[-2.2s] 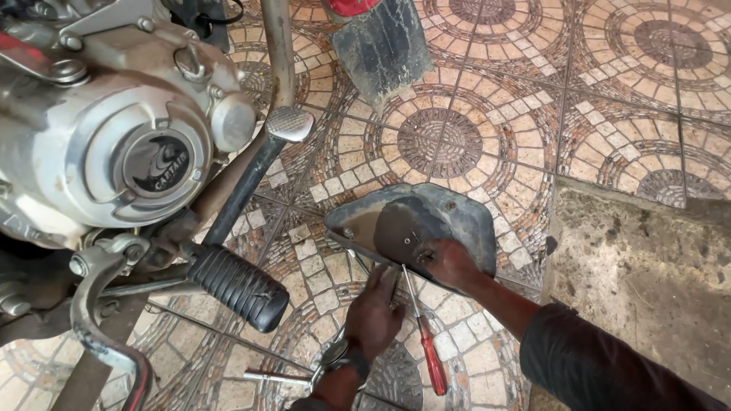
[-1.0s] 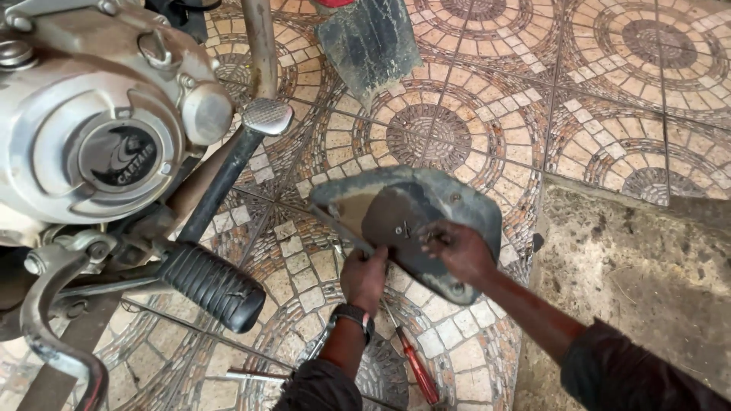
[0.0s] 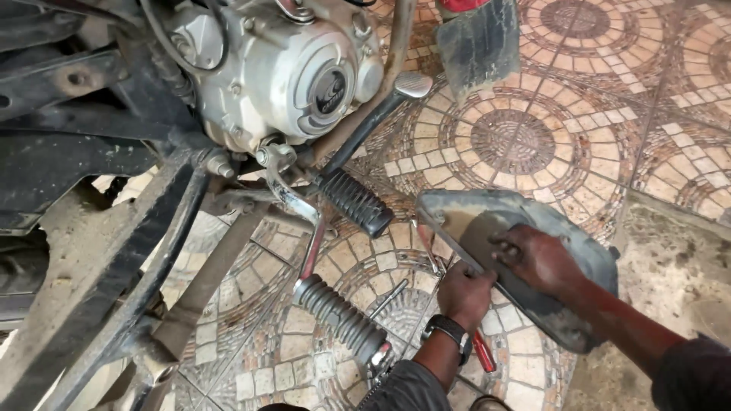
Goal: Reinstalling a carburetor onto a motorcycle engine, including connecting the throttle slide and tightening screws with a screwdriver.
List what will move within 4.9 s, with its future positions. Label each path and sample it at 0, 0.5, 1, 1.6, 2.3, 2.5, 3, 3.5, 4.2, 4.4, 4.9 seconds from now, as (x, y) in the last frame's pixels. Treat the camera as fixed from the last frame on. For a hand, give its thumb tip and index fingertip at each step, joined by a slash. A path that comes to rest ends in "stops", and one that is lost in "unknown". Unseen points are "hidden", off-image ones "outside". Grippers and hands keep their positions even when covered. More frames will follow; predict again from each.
dusty black plastic side cover: (520, 260) (495, 241) (465, 188) (477, 227) (476, 225) (476, 223) (474, 224) (480, 227) (481, 232) (491, 239) (491, 239)
small metal nut: (513, 170) (494, 189) (477, 206) (505, 236) (507, 249) (506, 248) (498, 255) (494, 261) (495, 259) (497, 260) (492, 256)
left hand: (494, 275)/(485, 281) (480, 253)/(471, 264) (443, 209)/(436, 215) (470, 250)/(463, 258) (459, 254)/(454, 258) (466, 251)/(459, 252) (459, 256)/(453, 254) (462, 260)/(458, 263) (473, 258)/(468, 266) (468, 265)/(464, 269) (484, 255)/(477, 250)
right hand: (497, 261)/(496, 243) (484, 254)/(489, 243) (474, 215)/(469, 204) (512, 240)/(501, 230) (513, 252)/(503, 245) (509, 254)/(504, 246) (498, 258)/(495, 250) (491, 262)/(487, 253) stops

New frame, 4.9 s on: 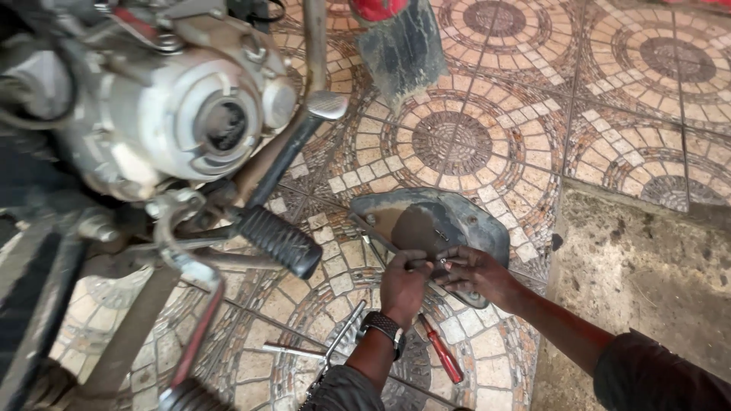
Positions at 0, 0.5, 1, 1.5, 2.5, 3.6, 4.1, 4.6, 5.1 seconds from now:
small silver nut: (438, 258) (438, 258) (445, 258) (453, 258) (434, 193) (225, 244) (168, 176) (85, 10) outside
small metal nut: (442, 261) (419, 266) (391, 272) (425, 274) hidden hidden hidden hidden hidden
left hand: (431, 265)/(424, 259) (399, 278)/(399, 266) (393, 272)/(396, 262) (428, 273)/(427, 262) (445, 233)/(427, 190) (266, 388)/(283, 410) (280, 364)/outside (361, 263)/(348, 281) (17, 13)/outside
right hand: (445, 265)/(439, 257) (455, 257)/(451, 249) (435, 275)/(427, 257) (463, 240)/(450, 242) (432, 206)/(431, 186) (245, 270)/(236, 235) (174, 196)/(164, 165) (57, 33)/(50, 10) outside

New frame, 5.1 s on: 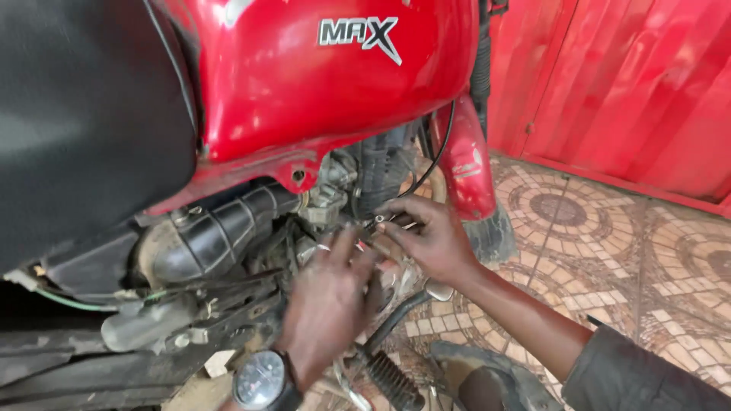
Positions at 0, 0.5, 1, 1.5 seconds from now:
small silver nut: (379, 219) (347, 185) stops
left hand: (371, 278)/(379, 251) (339, 248)/(331, 241) (338, 249)/(332, 232) (355, 255)/(341, 233)
right hand: (381, 224)/(378, 212) (345, 192)/(347, 176) stops

